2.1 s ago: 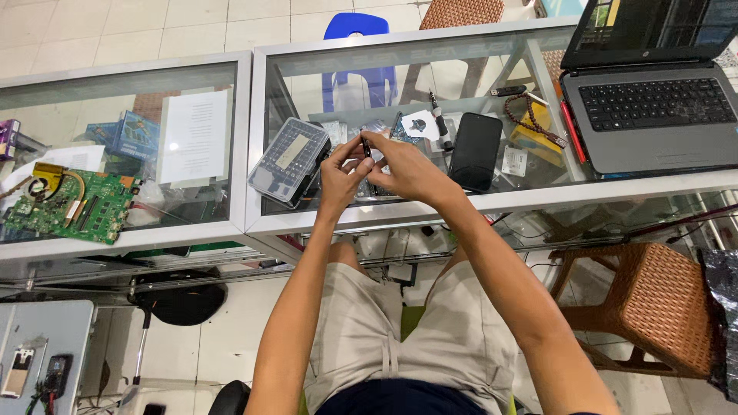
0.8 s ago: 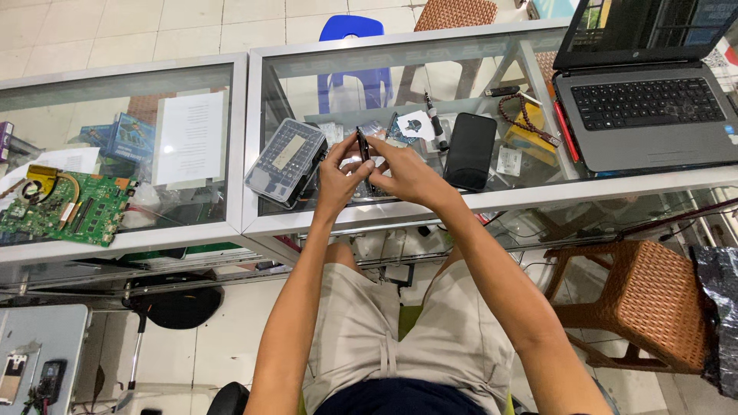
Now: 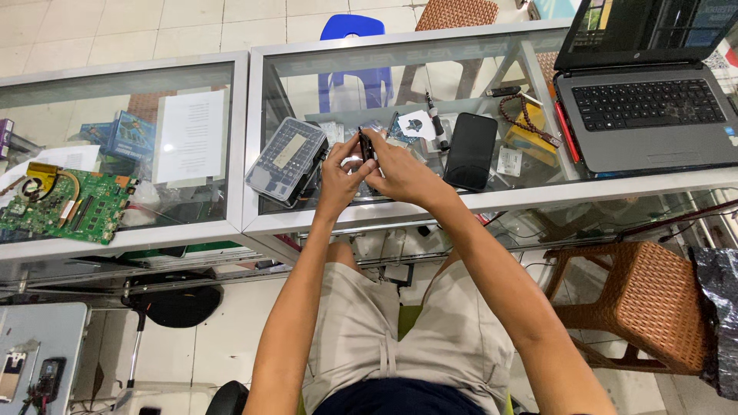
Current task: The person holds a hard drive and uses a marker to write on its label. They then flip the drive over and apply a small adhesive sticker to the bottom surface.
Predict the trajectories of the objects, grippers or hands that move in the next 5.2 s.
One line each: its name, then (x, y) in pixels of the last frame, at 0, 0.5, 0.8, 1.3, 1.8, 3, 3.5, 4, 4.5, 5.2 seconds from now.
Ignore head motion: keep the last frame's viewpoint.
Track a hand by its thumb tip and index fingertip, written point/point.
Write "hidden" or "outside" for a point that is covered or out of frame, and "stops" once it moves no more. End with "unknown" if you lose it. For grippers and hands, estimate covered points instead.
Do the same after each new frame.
silver 2.5-inch hard drive: (366, 149) (367, 150) (353, 152) (351, 152) (370, 140) (365, 152) (346, 167) (353, 172) stops
white printed label sticker: hidden hidden (353, 152) (351, 152) hidden hidden (346, 167) (352, 173) stops
left hand: (375, 167)/(359, 137) (375, 167)/(360, 137) (339, 149)/(361, 143) (335, 147)/(356, 142) (351, 153)/(353, 160) (340, 148)/(360, 141) (321, 148)/(360, 142) (334, 149)/(362, 151) (342, 151)/(366, 149) (337, 151)/(366, 155)
right hand: (371, 174)/(362, 138) (370, 172)/(364, 140) (379, 156)/(381, 139) (360, 186)/(363, 170) (391, 166)/(385, 171) (385, 171)/(381, 164) (369, 168)/(367, 158) (352, 164)/(346, 151) (358, 160)/(352, 154) (374, 159)/(367, 152)

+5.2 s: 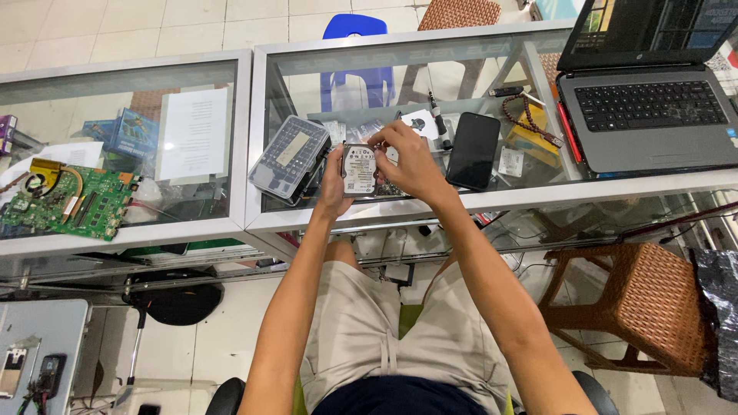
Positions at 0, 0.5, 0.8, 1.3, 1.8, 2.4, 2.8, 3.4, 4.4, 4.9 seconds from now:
right hand: (379, 157)/(372, 150) (382, 158)/(370, 153) (383, 158)/(371, 152) (392, 163)/(392, 157) (369, 187)/(374, 180) (380, 179)/(384, 173) (383, 177)/(385, 171) (374, 164)/(374, 163) (358, 154)/(354, 154) (359, 154)/(355, 154)

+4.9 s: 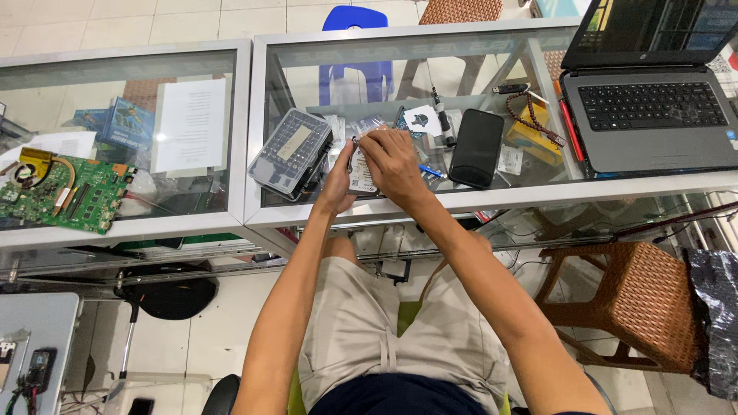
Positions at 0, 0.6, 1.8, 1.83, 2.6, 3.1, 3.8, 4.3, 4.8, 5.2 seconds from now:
silver 2.5-inch hard drive: (362, 167) (361, 168) (362, 168) (362, 168) (363, 166) (363, 154) (369, 144) stops
left hand: (352, 145)/(377, 152) (352, 145)/(377, 148) (353, 145)/(376, 147) (352, 145)/(375, 147) (352, 144)/(375, 147) (355, 149)/(369, 129) (376, 162)/(372, 130) (377, 161)/(375, 130) (367, 155)/(372, 130) (371, 159)/(369, 130)
right hand: (363, 150)/(359, 150) (362, 153)/(358, 148) (363, 152)/(359, 152) (363, 153)/(359, 152) (362, 153)/(360, 151) (370, 152)/(367, 146) (381, 154)/(381, 156) stops

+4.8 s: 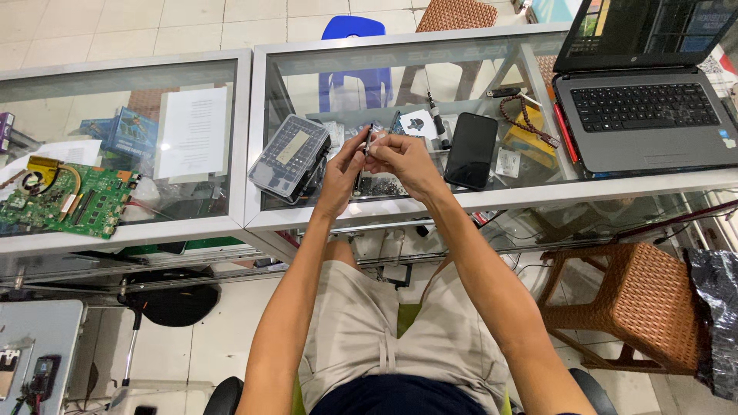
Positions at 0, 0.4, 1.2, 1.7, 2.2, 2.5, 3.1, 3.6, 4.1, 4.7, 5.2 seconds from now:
silver 2.5-inch hard drive: (363, 148) (366, 145) (358, 156) (357, 154) (356, 156) stops
white printed label sticker: hidden hidden (358, 154) (355, 154) (352, 154) (351, 154) (350, 157) (351, 164) (350, 167) (350, 167) (355, 171)
left hand: (364, 158)/(368, 133) (367, 161)/(365, 133) (337, 146)/(362, 168) (349, 142)/(372, 156) (346, 149)/(372, 158) (331, 138)/(362, 158) (322, 146)/(349, 159) (326, 144)/(356, 140) (324, 146)/(353, 146) (326, 146)/(351, 155) (332, 140)/(364, 151)
right hand: (371, 154)/(369, 157) (372, 157)/(372, 158) (364, 150)/(360, 157) (359, 150)/(360, 156) (360, 153)/(358, 160) (358, 155)/(356, 161) (357, 157)/(358, 161) (362, 165)/(351, 154) (355, 160)/(355, 161) (354, 172)/(357, 175) (362, 181)/(367, 180)

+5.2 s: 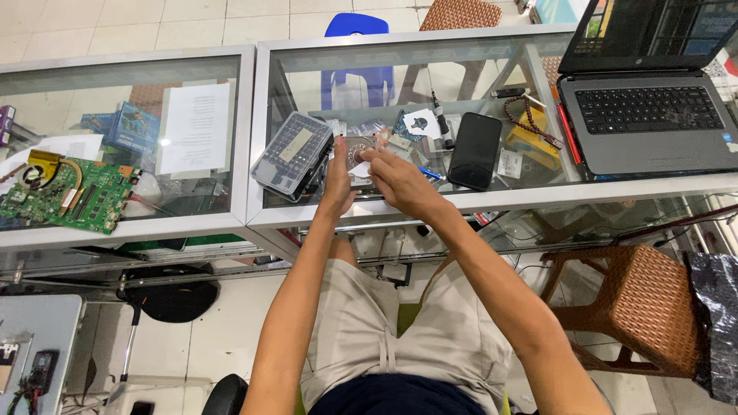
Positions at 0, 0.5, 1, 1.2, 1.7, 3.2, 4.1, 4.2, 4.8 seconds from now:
white printed label sticker: (360, 171) (357, 175) (361, 176) (363, 177) (384, 177) (369, 179) (373, 173) (371, 170) (374, 159)
left hand: (337, 139)/(368, 150) (338, 143)/(368, 146) (340, 142)/(368, 146) (339, 141)/(372, 149) (349, 143)/(380, 147) (352, 136)/(382, 158) (343, 137)/(376, 146) (335, 141)/(370, 148) (332, 141)/(368, 140)
right hand: (367, 180)/(372, 179) (362, 190)/(366, 192) (376, 187)/(379, 186) (381, 187)/(381, 182) (373, 182)/(371, 159) (375, 186)/(379, 184) (378, 172)/(382, 169) (372, 171)/(380, 169) (365, 172)/(388, 171)

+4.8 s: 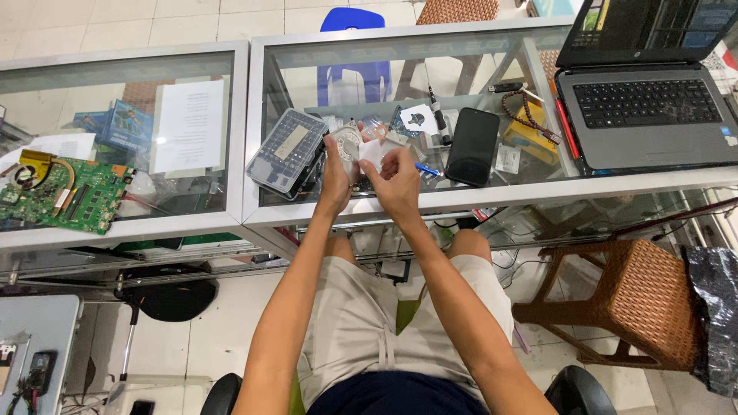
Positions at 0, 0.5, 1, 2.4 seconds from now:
white printed label sticker: (371, 154) (370, 158) (375, 155) (411, 152)
left hand: (327, 136)/(365, 135) (332, 136)/(370, 154) (333, 136)/(367, 142) (313, 138)/(357, 133)
right hand: (362, 167)/(385, 166) (366, 170)/(380, 178) (373, 168)/(385, 179) (411, 158)/(415, 162)

